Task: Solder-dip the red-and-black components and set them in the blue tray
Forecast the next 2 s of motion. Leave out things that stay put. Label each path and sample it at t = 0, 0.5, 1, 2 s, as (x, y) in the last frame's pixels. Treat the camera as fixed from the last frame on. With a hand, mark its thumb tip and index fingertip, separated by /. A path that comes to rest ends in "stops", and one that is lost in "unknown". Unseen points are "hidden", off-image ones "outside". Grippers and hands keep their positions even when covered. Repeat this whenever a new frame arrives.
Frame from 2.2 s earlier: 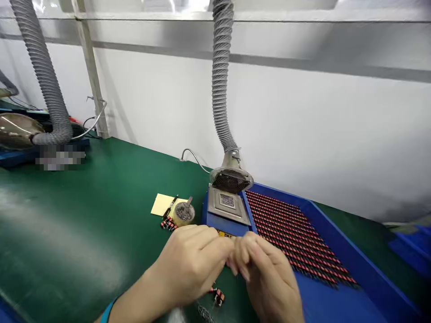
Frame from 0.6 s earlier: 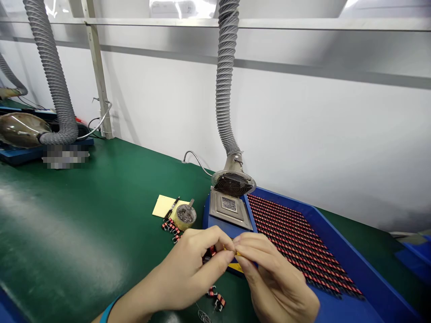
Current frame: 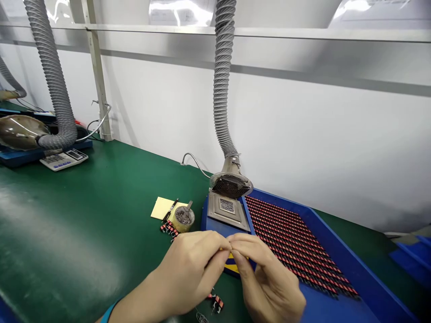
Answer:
red-and-black twin-coil component: (208, 251) (207, 252) (211, 246) (217, 236)
left hand: (225, 247)/(230, 261) (227, 248)/(228, 262) (226, 251)/(232, 267) (237, 251)/(230, 214)
right hand: (234, 252)/(228, 254) (233, 254)/(234, 251) (249, 248)/(243, 279) (225, 236)/(221, 225)

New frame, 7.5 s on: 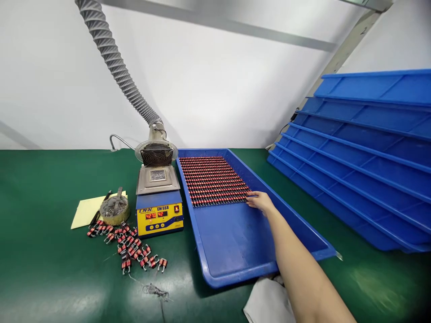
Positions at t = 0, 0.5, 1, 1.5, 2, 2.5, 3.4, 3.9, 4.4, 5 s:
red-and-black twin-coil component: hidden hidden hidden hidden (108, 248) (83, 239) (99, 307) (112, 321) outside outside
right hand: (244, 191)/(245, 191) (197, 184)/(194, 182) (77, 246)/(58, 267) (126, 194)/(115, 224) (153, 186)/(104, 233) (140, 191)/(98, 247) (127, 200)/(127, 253) (136, 198)/(128, 252) (138, 194)/(131, 250) (131, 194)/(130, 251)

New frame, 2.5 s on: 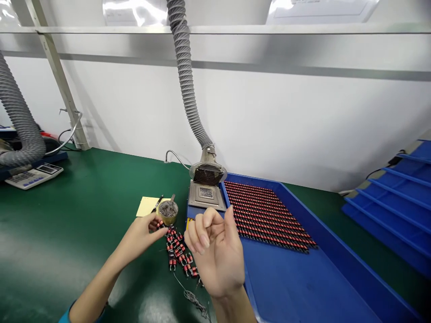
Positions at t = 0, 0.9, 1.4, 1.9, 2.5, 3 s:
red-and-black twin-coil component: (156, 225) (202, 269) (211, 282) (217, 294) (215, 298) hidden
left hand: (168, 228)/(164, 229) (215, 306)/(217, 267) (227, 316)/(225, 280) outside/(227, 294) (214, 280)/(226, 294) (211, 240)/(218, 245)
right hand: (232, 202)/(209, 228) (223, 205)/(211, 243) (220, 206)/(213, 242) (222, 203)/(212, 243) (221, 202)/(212, 243) (218, 206)/(207, 247)

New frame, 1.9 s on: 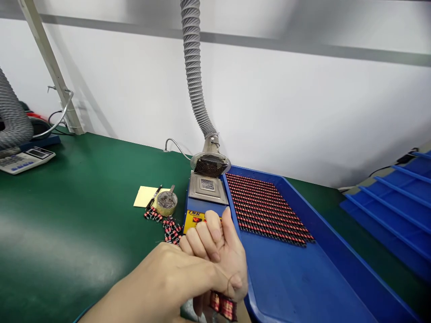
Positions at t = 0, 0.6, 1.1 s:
left hand: outside/(237, 307) (222, 292)/(234, 306) (217, 240)/(224, 245)

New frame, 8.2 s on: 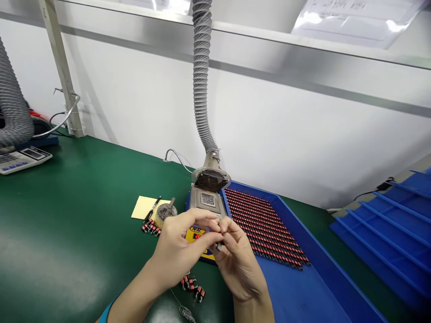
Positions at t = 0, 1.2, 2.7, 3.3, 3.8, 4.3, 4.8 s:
red-and-black twin-coil component: (219, 244) (215, 242) (198, 236) (193, 237) (194, 237) (194, 239) (194, 241)
left hand: (223, 233)/(222, 222) (227, 259)/(224, 212) (217, 238)/(223, 236) (218, 236)/(217, 247) (216, 234)/(218, 246) (214, 238)/(217, 249) (213, 240)/(213, 252)
right hand: (223, 230)/(224, 235) (232, 235)/(221, 228) (222, 233)/(219, 241) (218, 235)/(217, 241) (225, 251)/(221, 249) (234, 234)/(229, 253) (226, 232)/(221, 258)

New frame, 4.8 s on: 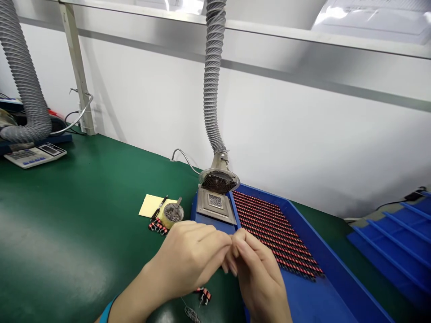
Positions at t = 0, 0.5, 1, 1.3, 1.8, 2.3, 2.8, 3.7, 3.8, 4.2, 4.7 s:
red-and-black twin-coil component: (204, 243) (204, 245) (204, 246) (204, 246) (206, 247) (206, 247) (208, 246) (220, 229) (217, 229) (200, 239) (216, 233)
left hand: (224, 243)/(224, 255) (227, 245)/(228, 256) (225, 244)/(226, 255) (226, 243)/(229, 252) (227, 241)/(230, 251) (226, 241)/(230, 250) (227, 241)/(230, 252) (233, 239)/(230, 209) (229, 234)/(230, 215) (195, 199)/(195, 206) (216, 216)/(214, 213)
right hand: (239, 236)/(232, 262) (230, 245)/(232, 247) (243, 239)/(237, 264) (233, 247)/(232, 244) (237, 247)/(235, 246) (237, 247)/(235, 247) (241, 242)/(236, 251) (227, 232)/(224, 218) (224, 232)/(222, 220) (207, 237)/(207, 234) (222, 234)/(220, 227)

